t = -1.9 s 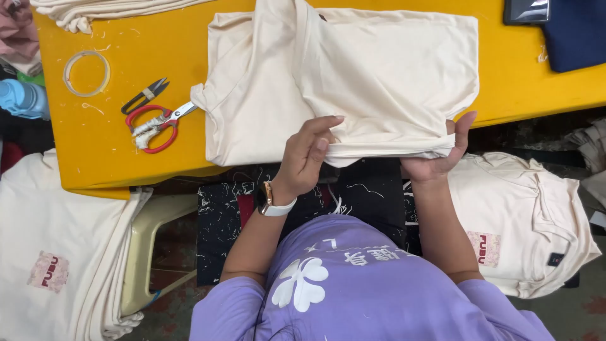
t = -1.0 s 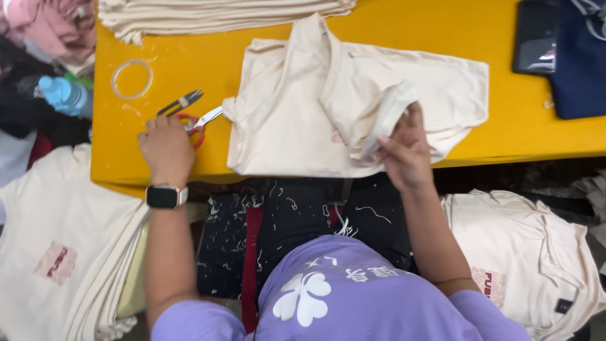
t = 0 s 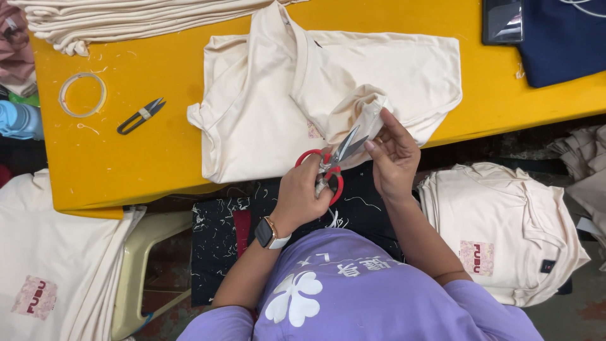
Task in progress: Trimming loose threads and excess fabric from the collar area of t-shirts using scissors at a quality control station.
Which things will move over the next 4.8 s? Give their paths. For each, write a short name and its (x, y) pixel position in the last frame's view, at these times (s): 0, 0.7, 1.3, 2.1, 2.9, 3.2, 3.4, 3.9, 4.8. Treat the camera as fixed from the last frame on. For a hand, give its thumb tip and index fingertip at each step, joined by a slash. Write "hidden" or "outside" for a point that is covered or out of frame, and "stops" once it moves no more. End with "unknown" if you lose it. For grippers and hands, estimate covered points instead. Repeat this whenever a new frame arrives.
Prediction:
red-handled scissors: (329, 164) (338, 163) (339, 163) (336, 162) (333, 168) (335, 164) (336, 167) (322, 157) (349, 142)
left hand: (325, 187)/(326, 164) (332, 185)/(335, 162) (332, 186)/(337, 165) (329, 183)/(335, 161) (331, 190)/(333, 167) (329, 191)/(332, 164) (331, 191)/(336, 164) (332, 174)/(330, 153) (339, 151)/(344, 134)
right hand: (364, 143)/(386, 109) (361, 148)/(385, 115) (360, 150)/(384, 117) (358, 153)/(377, 118) (357, 145)/(384, 104) (361, 145)/(389, 103) (360, 149)/(387, 106) (359, 146)/(377, 112) (345, 154)/(358, 120)

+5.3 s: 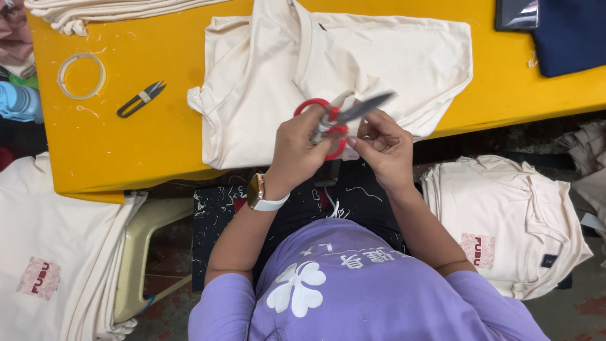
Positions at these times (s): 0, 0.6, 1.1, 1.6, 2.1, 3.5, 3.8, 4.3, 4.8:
red-handled scissors: (335, 121) (304, 147) (325, 129) (322, 150) (315, 140) (330, 164) (337, 162) (342, 164) (344, 160)
left hand: (335, 135)/(334, 118) (284, 161)/(297, 144) (347, 135)/(334, 122) (342, 160)/(329, 152) (353, 151)/(328, 130) (332, 184)/(328, 162) (331, 184)/(333, 165) (333, 185)/(338, 172) (337, 183)/(341, 168)
right hand: (349, 141)/(360, 108) (348, 142)/(365, 100) (348, 145)/(382, 90) (398, 132)/(430, 69) (360, 139)/(395, 83) (372, 135)/(385, 103) (369, 140)/(394, 103) (373, 140)/(396, 110) (369, 142)/(392, 108)

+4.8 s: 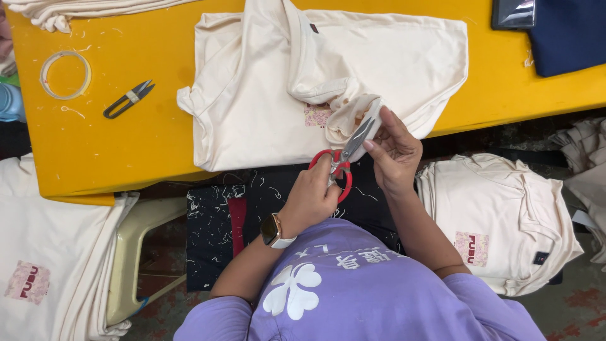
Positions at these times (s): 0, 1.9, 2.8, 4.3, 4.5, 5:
cream t-shirt: (322, 83) (343, 74) (333, 71) (344, 72) stops
red-handled scissors: (339, 162) (136, 127) stops
left hand: (331, 184)/(336, 169) (213, 47)/(201, 48) (275, 46)/(271, 20) (259, 139)/(257, 126) (234, 128)/(236, 100) (237, 135)/(235, 101)
right hand: (364, 143)/(387, 108) (309, 11)/outside outside (354, 115)/(348, 121) (385, 106)/(368, 91) (395, 107)/(367, 93)

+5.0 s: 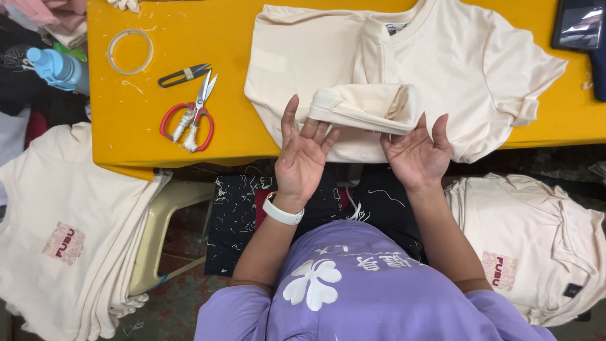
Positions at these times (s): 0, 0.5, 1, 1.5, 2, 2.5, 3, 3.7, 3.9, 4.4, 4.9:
cream t-shirt: (400, 83) (400, 89) (400, 84) (428, 85) (428, 78) stops
red-handled scissors: (194, 115) (194, 115) (194, 115) (194, 115) (194, 115) (190, 103) (325, 168) (341, 166) (339, 167) (338, 170) (344, 164)
left hand: (292, 132)/(292, 99) (327, 151)/(329, 129) (318, 134)/(314, 119) (382, 164)/(401, 138) (262, 121)/(252, 109) (204, 130)/(187, 122) (328, 188)/(327, 164) (336, 191)/(337, 165) (335, 191)/(337, 168) (332, 191)/(332, 165) (335, 189)/(337, 161)
right hand: (446, 121)/(419, 105) (469, 116)/(446, 145) (448, 131)/(419, 129) (443, 79)/(443, 83) (439, 107)/(460, 84) (359, 134)/(383, 101) (364, 138)/(382, 109) (368, 142)/(390, 111) (368, 141)/(390, 110) (373, 137)/(398, 102) (371, 140)/(397, 104)

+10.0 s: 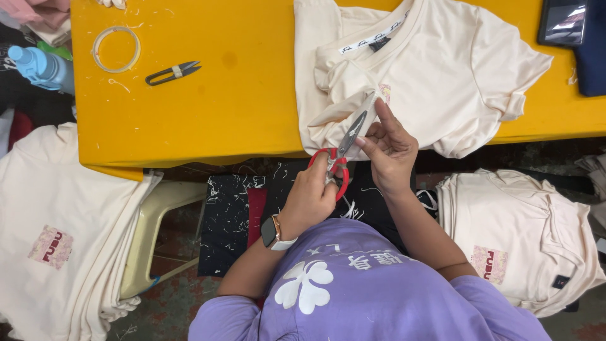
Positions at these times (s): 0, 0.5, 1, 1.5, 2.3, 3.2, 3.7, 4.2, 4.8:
red-handled scissors: (335, 159) (300, 133) (296, 127) (301, 128) (304, 158) (302, 166) (299, 163) (308, 169) (322, 168)
left hand: (329, 184)/(335, 161) (328, 144)/(314, 125) (331, 132)/(314, 117) (330, 135)/(315, 123) (295, 171)/(298, 155) (318, 177)/(309, 165) (321, 172)/(310, 162) (324, 177)/(313, 165) (323, 188)/(320, 163)
right hand: (357, 139)/(382, 104) (353, 138)/(373, 98) (352, 140)/(366, 107) (348, 141)/(366, 107) (349, 139)/(369, 105) (395, 111)/(407, 72) (370, 124)/(395, 77) (348, 132)/(358, 106) (349, 143)/(370, 104)

